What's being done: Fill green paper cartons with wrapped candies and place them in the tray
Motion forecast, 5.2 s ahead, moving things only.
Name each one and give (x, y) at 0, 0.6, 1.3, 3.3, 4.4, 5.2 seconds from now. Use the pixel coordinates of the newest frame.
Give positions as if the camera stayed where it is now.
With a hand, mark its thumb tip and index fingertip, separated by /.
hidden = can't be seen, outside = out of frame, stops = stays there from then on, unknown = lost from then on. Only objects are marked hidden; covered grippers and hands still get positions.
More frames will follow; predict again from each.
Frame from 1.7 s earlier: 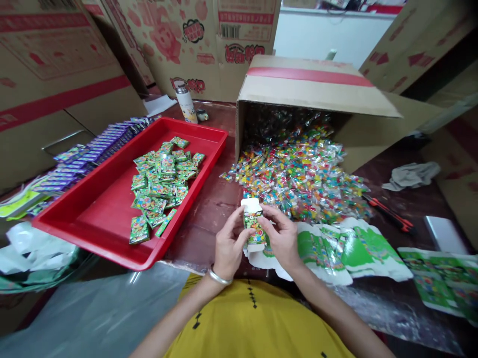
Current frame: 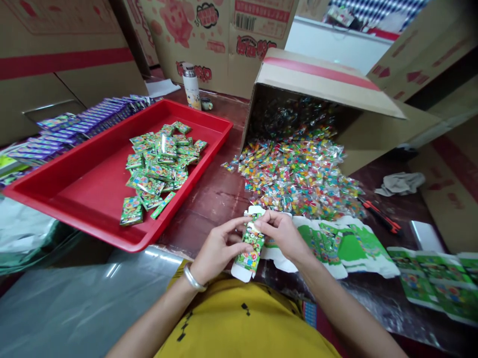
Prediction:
green paper carton: (249, 249) (241, 228) (247, 213) (176, 128) hidden hidden
left hand: (254, 248)/(253, 221) (235, 219)/(224, 217) (249, 223)/(246, 215) (207, 150)/(171, 111) (250, 231)/(260, 216) (254, 227)/(240, 201)
right hand: (254, 223)/(261, 229) (267, 205)/(260, 201) (259, 190)/(257, 191) (271, 199)/(267, 195) (264, 219)/(258, 199) (259, 221)/(265, 208)

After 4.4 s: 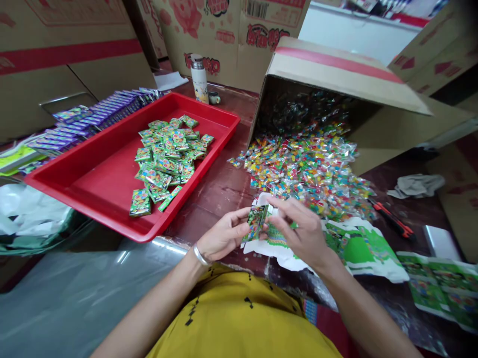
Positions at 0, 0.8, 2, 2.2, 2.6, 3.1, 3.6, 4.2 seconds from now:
green paper carton: (256, 222) (258, 219) (255, 231) (255, 231) (255, 234) (258, 237) (252, 218) (260, 216)
left hand: (255, 228)/(266, 213) (259, 225)/(245, 198) (257, 227)/(246, 212) (255, 228)/(249, 212) (256, 229)/(258, 210) (259, 234)/(262, 216) (249, 217)/(238, 214) (259, 222)/(255, 214)
right hand: (269, 217)/(265, 197) (265, 219)/(270, 206) (262, 217)/(265, 217) (260, 214)/(263, 214) (263, 212)/(265, 219) (261, 218)/(268, 224) (303, 204)/(307, 196) (297, 201)/(295, 194)

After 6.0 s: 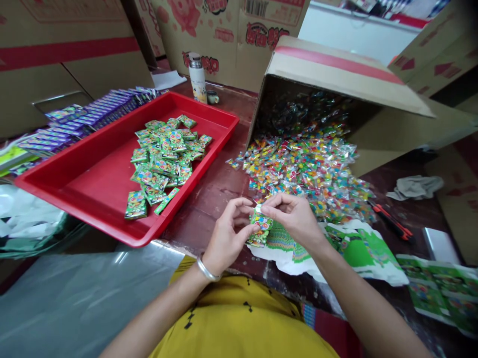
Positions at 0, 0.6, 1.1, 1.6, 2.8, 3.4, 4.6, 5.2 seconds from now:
green paper carton: (259, 228) (218, 170) (166, 153) stops
green paper carton: hidden (255, 224) (256, 224) (258, 231) (257, 223) (262, 231) (248, 220) (234, 202)
left hand: (260, 226)/(252, 206) (219, 172)/(216, 156) (254, 237)/(246, 200) (257, 235)/(262, 225) (257, 223)/(255, 217) (257, 227)/(257, 214) (247, 215)/(243, 203) (232, 212)/(230, 202)
right hand: (262, 209)/(266, 210) (290, 196)/(285, 188) (262, 207)/(261, 206) (275, 211)/(272, 203) (263, 224)/(267, 211) (265, 217)/(264, 216) (278, 210)/(273, 197) (256, 201)/(255, 200)

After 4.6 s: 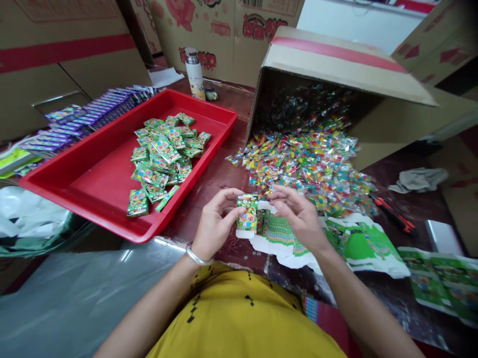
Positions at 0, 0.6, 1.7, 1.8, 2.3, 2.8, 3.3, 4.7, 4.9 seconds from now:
green paper carton: (247, 214) (234, 198) (248, 202) (252, 206) (255, 214) (254, 215) hidden hidden hidden
green paper carton: hidden hidden hidden hidden hidden hidden (248, 222) (259, 220) (261, 221)
left hand: (247, 210)/(242, 198) (232, 207)/(230, 198) (254, 210)/(244, 187) (256, 213)/(249, 191) (259, 217)/(248, 199) (258, 219)/(254, 200) (233, 192)/(211, 148) (257, 219)/(258, 210) (257, 219)/(249, 197)
right hand: (278, 205)/(273, 192) (257, 197)/(255, 196) (257, 193)/(252, 185) (259, 198)/(255, 190) (256, 199)/(262, 197) (260, 196)/(259, 204) (257, 201)/(256, 201) (267, 217)/(273, 207) (266, 216)/(271, 201)

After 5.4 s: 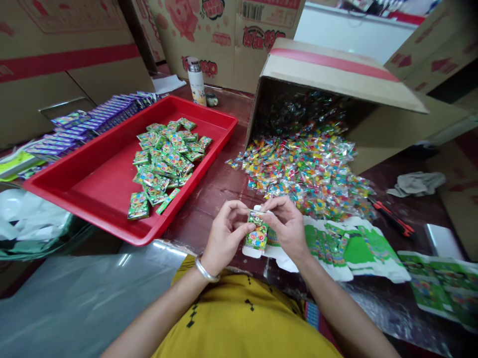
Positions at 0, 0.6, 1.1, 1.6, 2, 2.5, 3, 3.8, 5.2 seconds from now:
green paper carton: (256, 234) (252, 236) (241, 213) (245, 210) (255, 210) (256, 213) (256, 218) (259, 222) (143, 182)
green paper carton: hidden hidden (256, 232) hidden hidden hidden hidden hidden (258, 220)
wrapped candy: hidden hidden hidden (274, 174) (256, 192) hidden hidden hidden hidden
left hand: (256, 225)/(247, 211) (253, 228)/(254, 213) (235, 213)/(228, 202) (249, 221)/(248, 207) (256, 220)/(257, 210) (255, 221)/(256, 211) (259, 223)/(255, 204) (260, 226)/(259, 200) (257, 228)/(252, 220)
right hand: (263, 213)/(269, 212) (259, 216)/(260, 225) (272, 198)/(262, 198) (276, 171)/(281, 174) (263, 188)/(263, 191) (259, 196)/(262, 196) (263, 209)/(263, 210) (261, 202)/(265, 208) (269, 202)/(268, 206)

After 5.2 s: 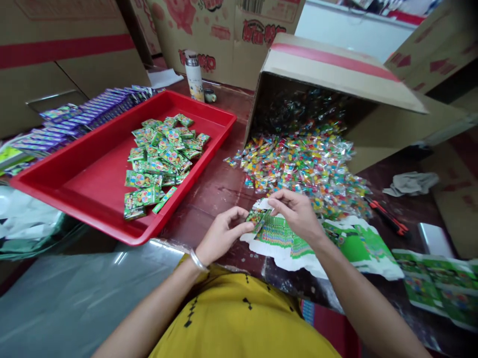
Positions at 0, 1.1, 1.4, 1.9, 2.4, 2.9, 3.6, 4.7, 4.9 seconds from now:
green paper carton: (258, 220) (263, 237) (252, 226) (250, 223) (254, 231) (251, 234) (245, 228) (255, 221) (252, 217)
left hand: (256, 229)/(251, 220) (263, 260)/(270, 246) (256, 227)/(257, 222) (250, 226)/(238, 208) (252, 229)/(250, 216) (250, 232)/(244, 212) (240, 222)/(230, 218) (256, 230)/(253, 221) (254, 229)/(251, 220)
right hand: (269, 202)/(268, 206) (270, 255)/(272, 245) (265, 228)/(267, 211) (259, 221)/(259, 209) (263, 218)/(263, 218) (256, 212)/(259, 217) (277, 194)/(265, 190) (267, 196)/(257, 193) (263, 202)/(254, 200)

